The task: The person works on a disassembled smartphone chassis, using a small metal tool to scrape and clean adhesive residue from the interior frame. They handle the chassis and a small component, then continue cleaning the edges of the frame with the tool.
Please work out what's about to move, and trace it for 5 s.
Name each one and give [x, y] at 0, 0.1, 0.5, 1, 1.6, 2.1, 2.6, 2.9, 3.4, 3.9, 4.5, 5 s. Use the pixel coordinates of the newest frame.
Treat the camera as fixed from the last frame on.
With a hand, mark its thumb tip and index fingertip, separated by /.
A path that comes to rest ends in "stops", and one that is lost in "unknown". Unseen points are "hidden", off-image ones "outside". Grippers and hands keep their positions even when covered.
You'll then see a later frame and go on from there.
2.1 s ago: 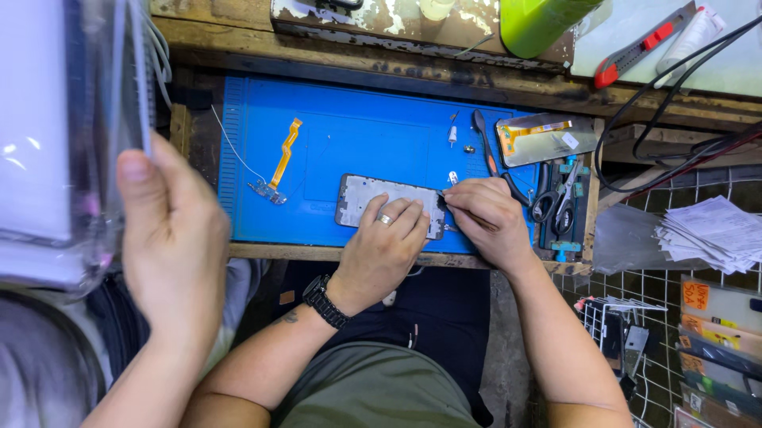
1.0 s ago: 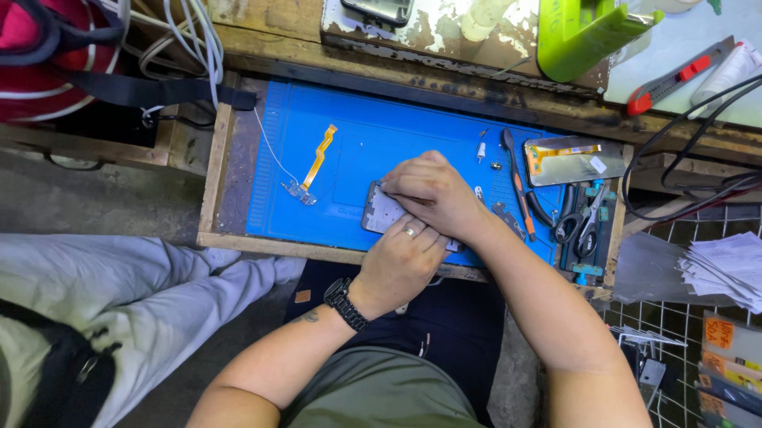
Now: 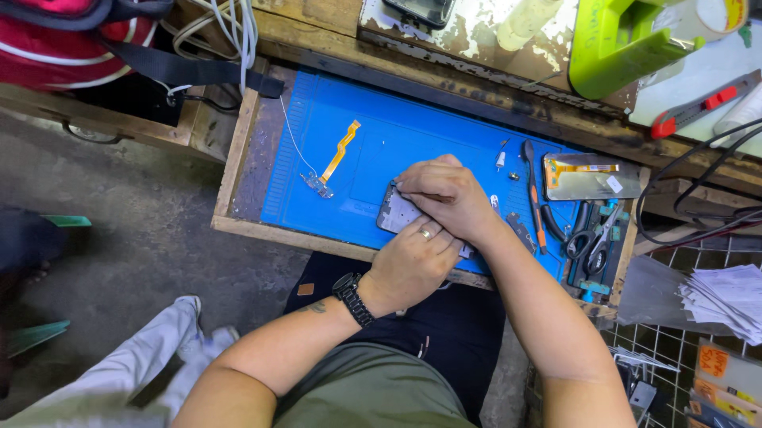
gray smartphone chassis: [426, 221] [427, 220] [428, 221] [427, 222] [432, 218] [436, 217] [438, 219] [433, 217] [432, 212] [433, 215] [477, 170] [443, 161]
copper-handled metal scraping tool: [426, 195] [427, 194] [426, 194] [416, 202] [480, 148] [480, 146] [476, 146] [466, 147] [451, 157] [461, 163] [522, 142] [514, 138]
left hand: [452, 257]/[458, 240] [453, 257]/[458, 240] [457, 256]/[459, 241] [458, 257]/[460, 241] [459, 258]/[462, 231] [459, 256]/[464, 232] [455, 255]/[466, 233] [451, 252]/[463, 230] [450, 249]/[459, 227] [450, 254]/[461, 231] [479, 197]/[463, 155] [456, 140]/[467, 123]
right hand: [410, 198]/[406, 190] [408, 199]/[404, 191] [407, 200]/[405, 192] [401, 206]/[400, 200] [452, 151]/[453, 147] [455, 153]/[450, 143] [450, 155]/[446, 143] [442, 159]/[438, 151] [435, 164]/[426, 154] [442, 172]/[429, 165] [487, 149]/[491, 124] [494, 140]/[485, 123]

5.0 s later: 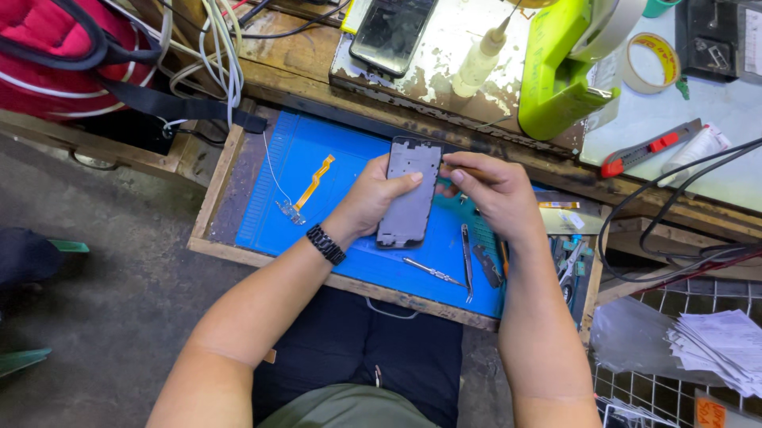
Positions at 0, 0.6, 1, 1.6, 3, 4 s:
gray smartphone chassis: [410, 194] [415, 189] [420, 193] [418, 197] [423, 203] [421, 204]
copper-handled metal scraping tool: [472, 172] [507, 158] [480, 169] [480, 167] [476, 166] [472, 169]
left hand: [419, 175]/[431, 160] [419, 165]/[438, 134] [396, 132]/[450, 141] [399, 134]/[450, 151] [405, 135]/[453, 148] [403, 136]/[452, 142]
right hand: [453, 174]/[445, 159] [480, 156]/[485, 141] [455, 164]/[459, 152] stops

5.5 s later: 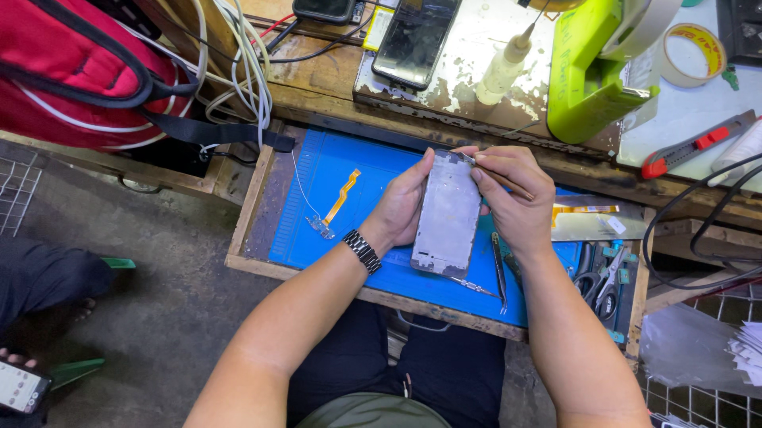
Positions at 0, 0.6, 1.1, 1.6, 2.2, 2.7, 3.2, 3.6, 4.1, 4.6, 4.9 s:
copper-handled metal scraping tool: [499, 178] [487, 186] [488, 187] [489, 186] [485, 186] [489, 185] [488, 186] [488, 187] [490, 185] [499, 181] [497, 182]
left hand: [427, 146]/[476, 149] [425, 146]/[474, 155] [425, 147]/[470, 174] [425, 147]/[471, 174] [433, 150]/[474, 177] [426, 144]/[476, 154] [426, 148]/[471, 173] [426, 148]/[470, 172] [427, 149]/[469, 176] [426, 146]/[476, 154] [426, 147]/[475, 159]

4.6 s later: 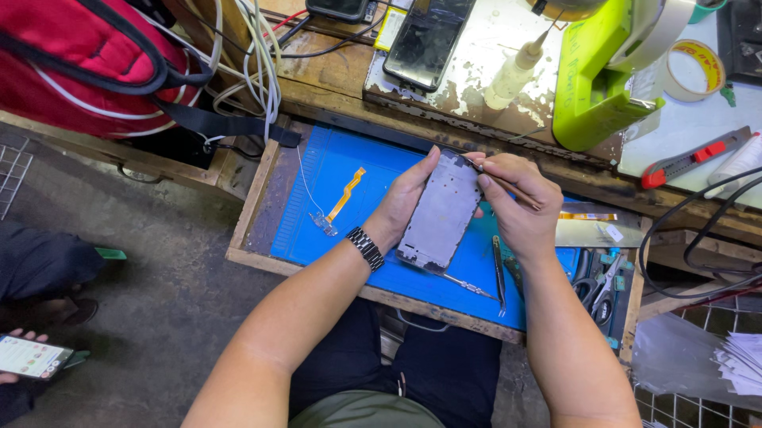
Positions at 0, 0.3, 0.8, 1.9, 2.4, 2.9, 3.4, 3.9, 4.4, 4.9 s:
gray smartphone chassis: [441, 210] [442, 212] [442, 212] [442, 213] [444, 215] [446, 213] [446, 199] [426, 187] [432, 183] [436, 188]
copper-handled metal scraping tool: [504, 185] [502, 186] [502, 188] [508, 185] [507, 188] [513, 181] [533, 186] [501, 183] stops
left hand: [432, 147]/[481, 158] [433, 148]/[480, 163] [433, 150]/[478, 176] [435, 150]/[480, 168] [436, 153]/[481, 173] [439, 151]/[484, 162] [470, 134]/[502, 167] [457, 127]/[484, 156] [460, 124]/[489, 153] [461, 124]/[493, 154]
right hand: [481, 180]/[484, 166] [479, 180]/[481, 169] [477, 181]/[480, 168] [482, 180]/[487, 167] [481, 179]/[485, 169] [490, 174]/[493, 164] [507, 176]/[512, 161] [487, 176]/[487, 164] [487, 170]/[490, 158] [489, 171]/[492, 159]

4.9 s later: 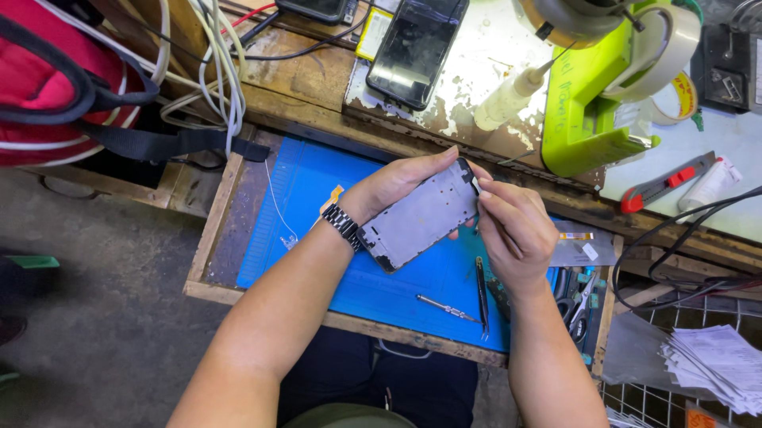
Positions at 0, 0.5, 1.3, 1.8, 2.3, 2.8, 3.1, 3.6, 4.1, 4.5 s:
gray smartphone chassis: [420, 215] [426, 218] [425, 217] [425, 216] [433, 228] [433, 233] [435, 233] [435, 232] [435, 227] [433, 223]
copper-handled metal scraping tool: [494, 214] [497, 214] [497, 215] [510, 215] [500, 215] [497, 215] [506, 214] [495, 220] [510, 222] [511, 219]
left hand: [449, 148]/[482, 181] [455, 152]/[481, 192] [454, 149]/[483, 183] [454, 149]/[491, 178] [472, 170]/[501, 178] [477, 178]/[506, 188] [478, 178]/[504, 192] [479, 177]/[498, 201] [472, 171]/[498, 190] [459, 152]/[494, 182]
right hand: [479, 202]/[483, 193] [480, 200]/[485, 191] [478, 198]/[484, 191] [488, 197]/[494, 186] [484, 195]/[502, 184] [488, 195]/[502, 182] [494, 194]/[511, 181] [490, 196]/[502, 190] [502, 195]/[516, 187] [497, 201]/[506, 183]

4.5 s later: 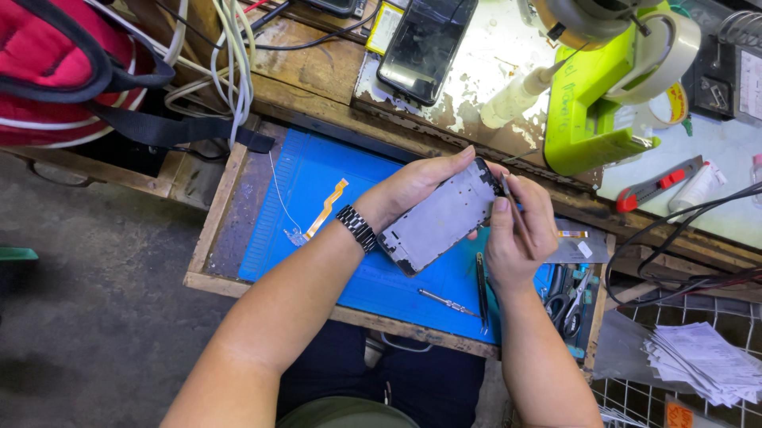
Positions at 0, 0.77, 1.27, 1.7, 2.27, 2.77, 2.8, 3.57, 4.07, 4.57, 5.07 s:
gray smartphone chassis: [438, 218] [439, 222] [443, 231] [444, 230] [449, 233] [455, 232] [455, 232] [458, 222] [455, 211] [449, 201] [447, 196]
copper-handled metal scraping tool: [516, 215] [518, 219] [514, 216] [514, 209] [510, 208] [511, 206] [511, 205] [491, 213] [471, 223] [449, 234] [438, 247]
left hand: [467, 149]/[499, 179] [471, 156]/[497, 191] [477, 167]/[488, 208] [476, 166]/[487, 211] [475, 165]/[495, 201] [476, 162]/[512, 180] [475, 162]/[512, 180] [468, 152]/[513, 167] [459, 142]/[506, 154] [450, 133]/[497, 148] [449, 132]/[500, 152]
right hand: [502, 198]/[511, 180] [499, 198]/[504, 193] [493, 194]/[500, 186] [494, 193]/[499, 184] [490, 195]/[496, 185] [490, 193]/[496, 182] [490, 193]/[496, 182] [469, 204]/[474, 194] [449, 218]/[452, 205] [425, 234]/[429, 220] [419, 252]/[420, 237]

